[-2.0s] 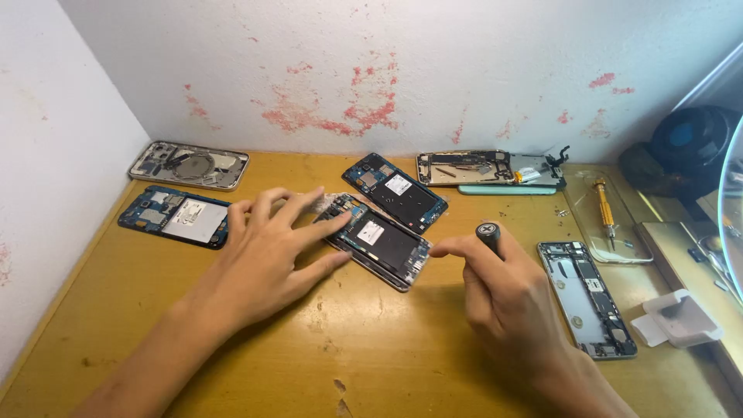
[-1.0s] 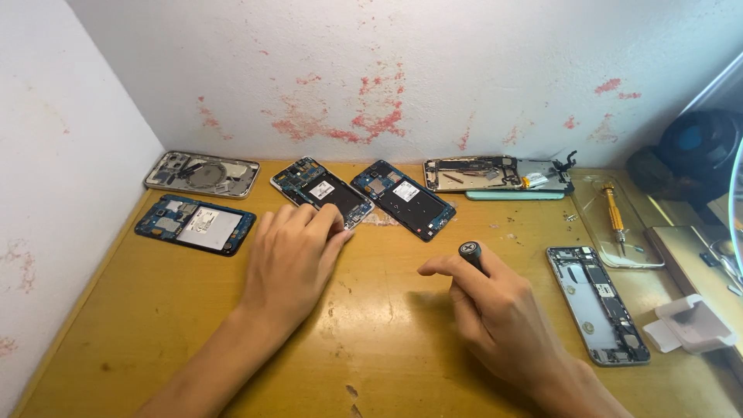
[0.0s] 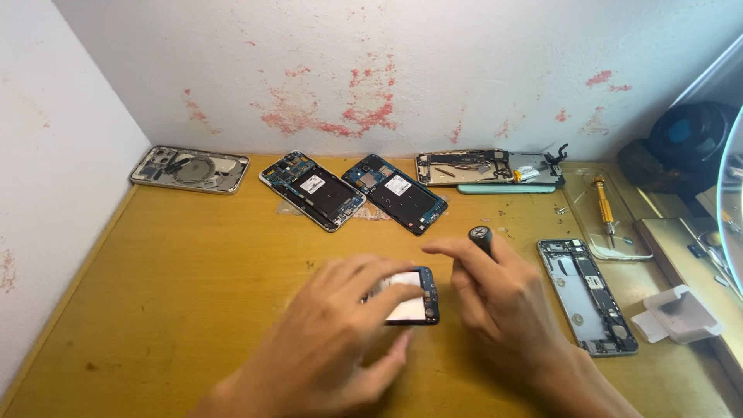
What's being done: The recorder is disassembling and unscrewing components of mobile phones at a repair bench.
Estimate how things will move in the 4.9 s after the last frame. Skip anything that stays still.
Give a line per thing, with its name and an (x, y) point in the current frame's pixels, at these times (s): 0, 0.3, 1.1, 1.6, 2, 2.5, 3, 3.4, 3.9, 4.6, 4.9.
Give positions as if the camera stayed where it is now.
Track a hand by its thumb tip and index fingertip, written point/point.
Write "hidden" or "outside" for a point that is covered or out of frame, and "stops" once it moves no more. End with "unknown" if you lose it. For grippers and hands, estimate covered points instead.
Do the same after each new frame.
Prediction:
black precision screwdriver: (479, 244) (495, 257) (484, 268) (483, 271) (483, 281) (477, 288) (478, 286) (482, 278) stops
left hand: (411, 345)/(413, 304) (383, 327)/(373, 269) (390, 325)/(377, 261) stops
right hand: (461, 265)/(434, 244) (484, 240)/(466, 201) (454, 249)/(484, 220) (453, 250)/(484, 229) (446, 254)/(474, 253) (448, 260)/(448, 251) (473, 270)/(443, 232) (483, 270)/(449, 217) (489, 274)/(452, 214) (475, 261)/(450, 214) (481, 262)/(449, 213)

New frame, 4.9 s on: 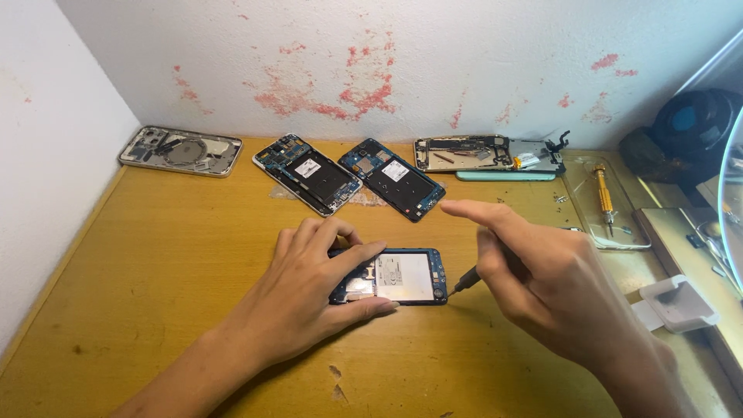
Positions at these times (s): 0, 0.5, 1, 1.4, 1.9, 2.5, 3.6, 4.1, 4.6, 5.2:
black precision screwdriver: (488, 266) (496, 254) (477, 262) (494, 249) (495, 254) (492, 259) (494, 253) (495, 252) (496, 251) (470, 261)
left hand: (388, 312)/(376, 248) (390, 315)/(376, 249) (392, 305)/(388, 291) (390, 301)/(390, 256) (394, 313)/(377, 250) (397, 313)/(378, 251) (396, 313)/(377, 254) (395, 313)/(378, 256) (397, 314)/(382, 257) (402, 317)/(396, 298)
right hand: (486, 249)/(454, 199) (467, 249)/(472, 193) (448, 255)/(458, 204) (471, 241)/(472, 207) (473, 241)/(472, 210) (466, 233)/(459, 192) (494, 254)/(467, 199) (496, 247)/(470, 199) (471, 243)/(468, 188) (441, 253)/(447, 199)

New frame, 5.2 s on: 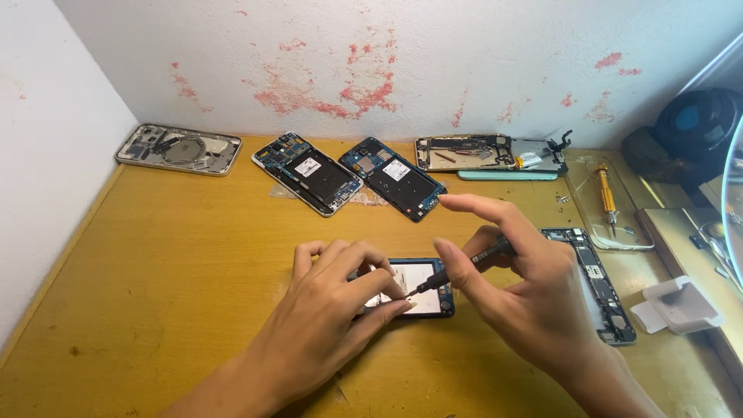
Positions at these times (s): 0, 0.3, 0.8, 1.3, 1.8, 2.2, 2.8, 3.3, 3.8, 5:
black precision screwdriver: (471, 261) (509, 238) (503, 244) (484, 247) (491, 256) (493, 252) (499, 251) (499, 250) (480, 260) (497, 239)
left hand: (402, 317)/(396, 298) (395, 311)/(395, 295) (409, 329)/(390, 264) stops
right hand: (442, 253)/(448, 199) (500, 211)/(500, 170) (488, 222)/(485, 183) (485, 231)/(473, 186) (494, 234)/(474, 209) (483, 228)/(477, 200) (500, 238)/(479, 210) (478, 236)/(479, 203) (457, 250)/(473, 210) (475, 228)/(485, 201)

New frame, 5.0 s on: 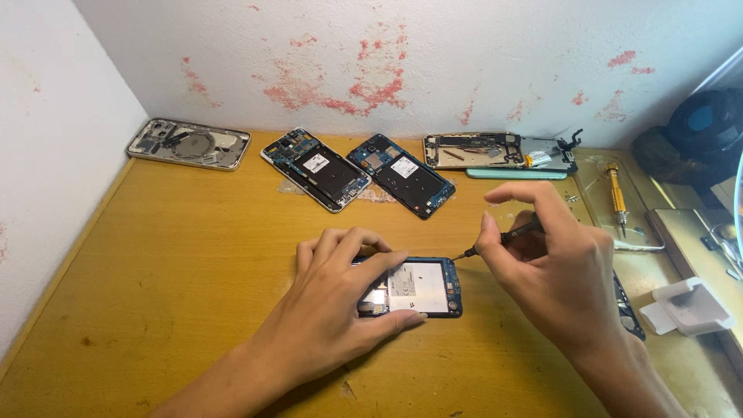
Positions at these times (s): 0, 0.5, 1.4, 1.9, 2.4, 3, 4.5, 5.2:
opened blue phone with white battery bay: (403, 288) (405, 296) (408, 291) (408, 289) (407, 290) (408, 290) (436, 303) (442, 305)
black precision screwdriver: (507, 236) (496, 240) (505, 234) (511, 232) (510, 233) (511, 233) (481, 247) (478, 250)
left hand: (415, 324)/(400, 260) (417, 338)/(405, 273) (424, 328)/(393, 260) (422, 325)/(393, 260) (421, 327)/(395, 262) (421, 327)/(395, 263) (414, 347)/(396, 279) (401, 347)/(390, 277)
right hand: (485, 224)/(495, 197) (494, 231)/(478, 184) (505, 223)/(485, 172) (513, 226)/(493, 162) (522, 223)/(504, 162) (494, 225)/(499, 173) (474, 231)/(483, 188) (469, 234)/(474, 193)

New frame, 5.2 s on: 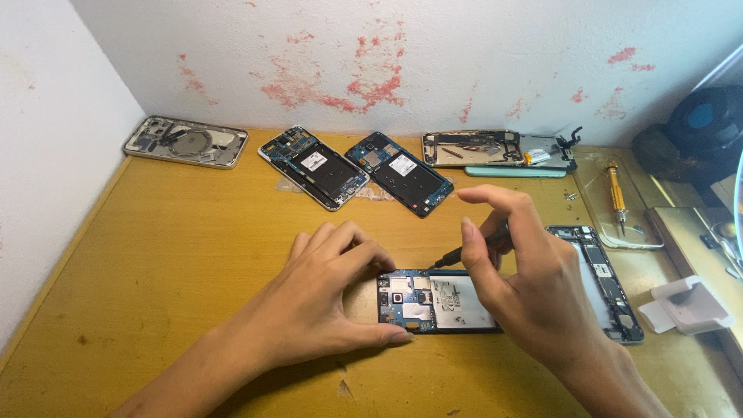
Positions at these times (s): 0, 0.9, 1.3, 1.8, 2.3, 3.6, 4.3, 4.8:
black precision screwdriver: (476, 247) (477, 246) (476, 246) (476, 247) (444, 245) (456, 243) (468, 239) (472, 240)
right hand: (467, 232)/(472, 190) (467, 233)/(471, 191) (468, 233)/(472, 192) (469, 231)/(470, 192) (438, 220)/(423, 180) (450, 225)/(445, 177) (476, 229)/(456, 180) (482, 229)/(460, 181)

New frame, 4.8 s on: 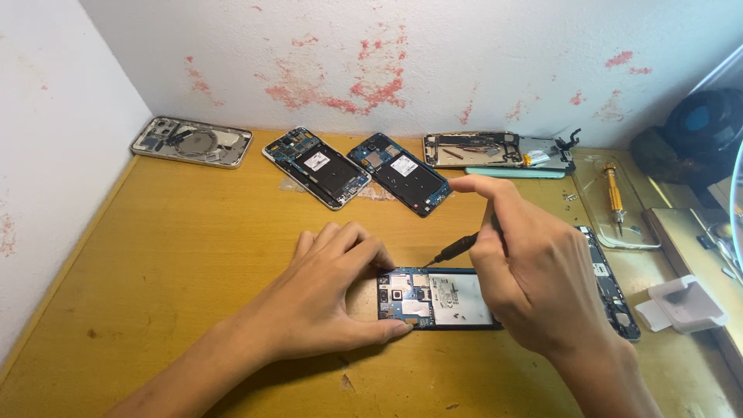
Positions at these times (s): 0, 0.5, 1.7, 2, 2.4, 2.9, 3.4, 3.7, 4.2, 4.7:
opened blue phone with white battery bay: (440, 298) (434, 298) (431, 298) (436, 298) (436, 299) (435, 300) (414, 303) (427, 301) stops
black precision screwdriver: (475, 238) (481, 238) (445, 238) (434, 245) (433, 246) (432, 248) (413, 249) (401, 250) (409, 242) (412, 244)
right hand: (485, 227)/(464, 180) (475, 218)/(477, 177) (436, 232)/(453, 193) (422, 241)/(434, 204) (420, 243)/(433, 206) (418, 244)/(428, 207) (386, 224)/(368, 179) (405, 234)/(387, 186) (414, 233)/(402, 184) (419, 221)/(407, 186)

